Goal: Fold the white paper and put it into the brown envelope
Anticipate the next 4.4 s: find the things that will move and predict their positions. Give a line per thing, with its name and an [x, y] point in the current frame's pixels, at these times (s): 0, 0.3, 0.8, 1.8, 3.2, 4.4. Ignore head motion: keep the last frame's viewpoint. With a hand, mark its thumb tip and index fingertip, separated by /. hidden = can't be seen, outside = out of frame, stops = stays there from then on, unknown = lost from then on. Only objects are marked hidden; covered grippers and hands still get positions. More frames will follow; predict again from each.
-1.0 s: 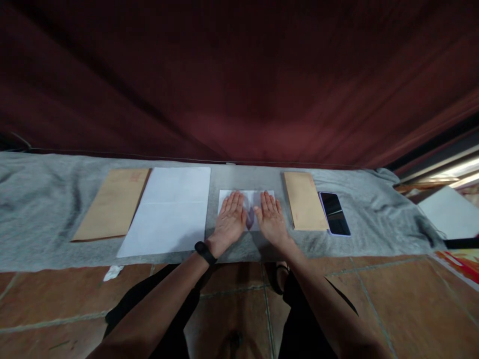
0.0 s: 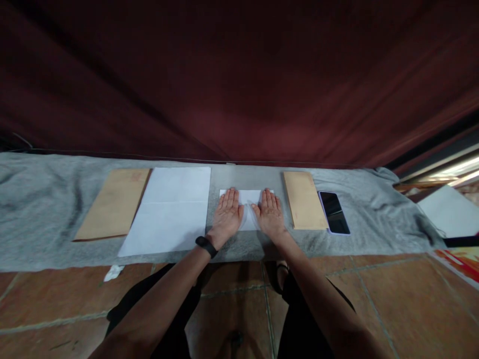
left hand: [241, 208]/[237, 193] [235, 210]/[230, 195] [246, 235]/[249, 215] [244, 216]/[243, 199] [238, 210]/[230, 195] [246, 224]/[248, 207]
right hand: [253, 206]/[264, 192] [260, 209]/[272, 196] [243, 227]/[246, 211] [256, 210]/[258, 197] [258, 207]/[269, 195] [252, 217]/[257, 201]

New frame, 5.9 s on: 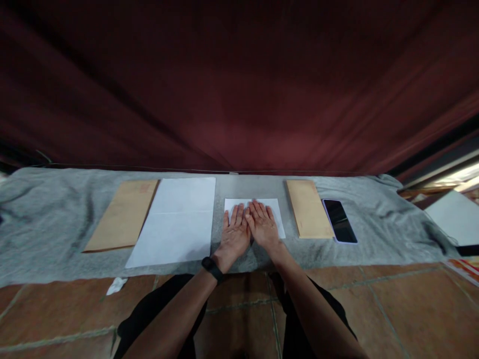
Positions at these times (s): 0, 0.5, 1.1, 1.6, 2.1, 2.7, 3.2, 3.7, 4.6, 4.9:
small folded white paper: [253, 218] [253, 218] [253, 218] [253, 218] [253, 218] [253, 218] [253, 218] [252, 219] [248, 200] [244, 204]
left hand: [247, 226]/[250, 210] [245, 220]/[241, 205] [246, 218]/[238, 203] [251, 221]/[250, 207] [251, 217]/[252, 203] [249, 217]/[239, 202] [247, 220]/[235, 204] [247, 220]/[236, 205] [235, 204]/[242, 201] [236, 205]/[242, 204]
right hand: [248, 217]/[249, 205] [255, 217]/[263, 203] [262, 218]/[273, 204] [258, 220]/[259, 207] [255, 217]/[254, 205] [262, 217]/[270, 204] [272, 219]/[276, 208] [277, 216]/[280, 216] [277, 206]/[269, 206] [271, 213]/[272, 208]

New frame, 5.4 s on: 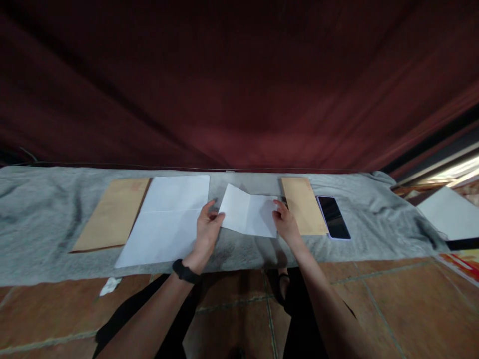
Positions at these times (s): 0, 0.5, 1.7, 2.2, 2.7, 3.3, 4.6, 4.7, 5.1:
left hand: [224, 214]/[215, 202] [222, 226]/[218, 209] [223, 229]/[224, 217] [225, 224]/[225, 221] [257, 221]/[250, 205] [248, 217]/[242, 202] [243, 218]/[235, 203] stops
right hand: [276, 213]/[273, 202] [277, 217]/[273, 207] [246, 221]/[248, 207] [247, 220]/[247, 207] [252, 224]/[248, 207] [259, 218]/[265, 204] [275, 216]/[276, 214] stops

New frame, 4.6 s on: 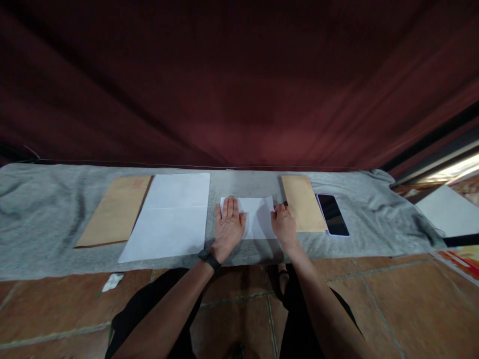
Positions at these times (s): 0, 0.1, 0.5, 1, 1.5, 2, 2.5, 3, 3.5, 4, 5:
left hand: [243, 215]/[236, 200] [244, 215]/[235, 200] [246, 216]/[237, 202] [246, 220]/[248, 206] [251, 238]/[250, 216] [233, 241]/[246, 232] [229, 239]/[239, 231] [238, 229]/[241, 218] [244, 217]/[246, 204] [245, 214]/[243, 200] [242, 219]/[245, 204]
right hand: [275, 213]/[276, 211] [275, 212]/[275, 210] [276, 211]/[276, 208] [246, 215]/[247, 203] [253, 213]/[258, 200] [257, 215]/[263, 203] [253, 217]/[257, 204] [249, 216]/[250, 203] [249, 214]/[249, 202] [252, 212]/[258, 199] [247, 217]/[246, 205]

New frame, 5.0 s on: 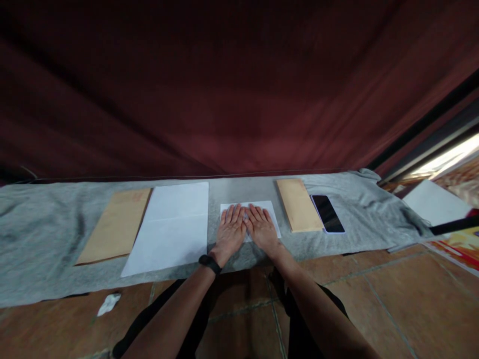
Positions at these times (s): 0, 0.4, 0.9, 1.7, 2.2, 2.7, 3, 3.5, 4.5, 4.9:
left hand: [242, 224]/[244, 209] [243, 220]/[242, 206] [240, 218]/[231, 205] [245, 225]/[241, 209] [246, 228]/[247, 213] [246, 221]/[247, 208] [246, 218]/[247, 206] [245, 217]/[245, 205] [240, 220]/[231, 207] [241, 227]/[230, 211]
right hand: [247, 221]/[245, 210] [250, 218]/[251, 206] [257, 218]/[263, 205] [262, 220]/[270, 207] [246, 224]/[246, 211] [248, 217]/[249, 207] [248, 214]/[249, 205] [250, 214]/[253, 203] [260, 219]/[269, 206] [262, 223]/[270, 209]

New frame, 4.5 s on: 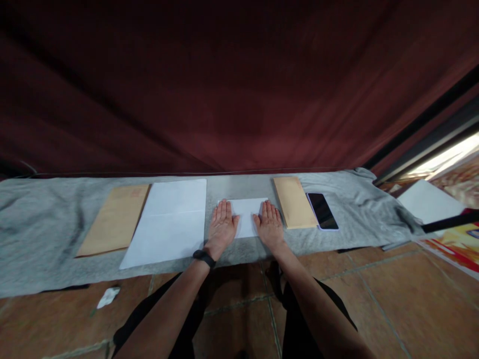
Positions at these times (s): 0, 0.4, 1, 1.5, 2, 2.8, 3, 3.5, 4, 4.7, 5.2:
left hand: [237, 217]/[228, 204] [237, 223]/[227, 208] [243, 238]/[246, 220] [247, 239]/[243, 221] [246, 250]/[239, 231] [248, 218]/[248, 206] [247, 215]/[248, 203] [247, 211]/[242, 200] [245, 215]/[238, 202] [235, 220]/[226, 206] [247, 234]/[246, 217]
right hand: [256, 216]/[265, 203] [258, 219]/[267, 206] [245, 232]/[245, 218] [250, 235]/[255, 218] [258, 232]/[263, 219] [253, 222]/[249, 210] [251, 220]/[247, 208] [248, 214]/[247, 203] [249, 213]/[251, 201] [254, 215]/[263, 202] [257, 216]/[265, 204]

